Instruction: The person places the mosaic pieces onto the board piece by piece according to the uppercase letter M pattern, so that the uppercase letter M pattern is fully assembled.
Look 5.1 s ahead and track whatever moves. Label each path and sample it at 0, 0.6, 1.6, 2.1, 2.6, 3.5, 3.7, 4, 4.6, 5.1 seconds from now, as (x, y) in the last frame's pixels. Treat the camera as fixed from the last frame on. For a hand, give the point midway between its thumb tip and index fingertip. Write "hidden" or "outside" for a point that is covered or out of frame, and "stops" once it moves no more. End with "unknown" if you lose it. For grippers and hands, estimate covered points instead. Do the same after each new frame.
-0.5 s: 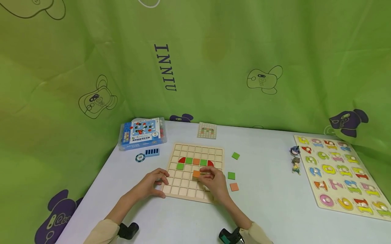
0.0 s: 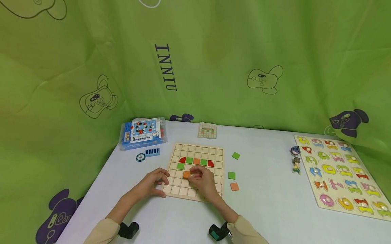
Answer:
orange square tile: (186, 175) (183, 174) (180, 174) stops
right hand: (188, 176) (184, 175) (182, 175) (182, 175) (182, 174) (194, 177) (202, 178) (220, 175) (236, 176) (235, 177)

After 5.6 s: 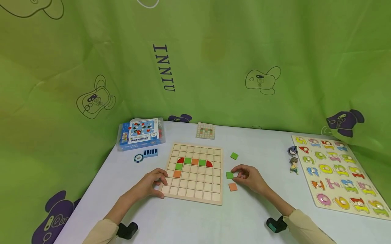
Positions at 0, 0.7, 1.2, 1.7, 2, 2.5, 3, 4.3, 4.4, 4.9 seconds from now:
green square tile: (230, 176) (233, 172) (233, 170) (230, 169) (227, 168) (220, 168) (211, 166) (200, 168) stops
right hand: (233, 177) (236, 173) (238, 171) (234, 170) (231, 170) (223, 170) (214, 169) (202, 170) stops

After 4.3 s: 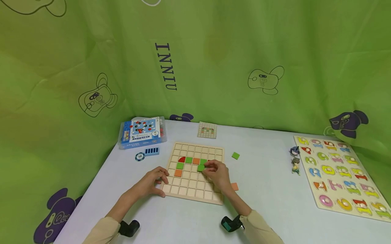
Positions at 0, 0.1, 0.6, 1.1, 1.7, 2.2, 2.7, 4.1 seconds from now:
right hand: (203, 170) (203, 170) (202, 169) (201, 170) (199, 169) (199, 170) (199, 170) (221, 166)

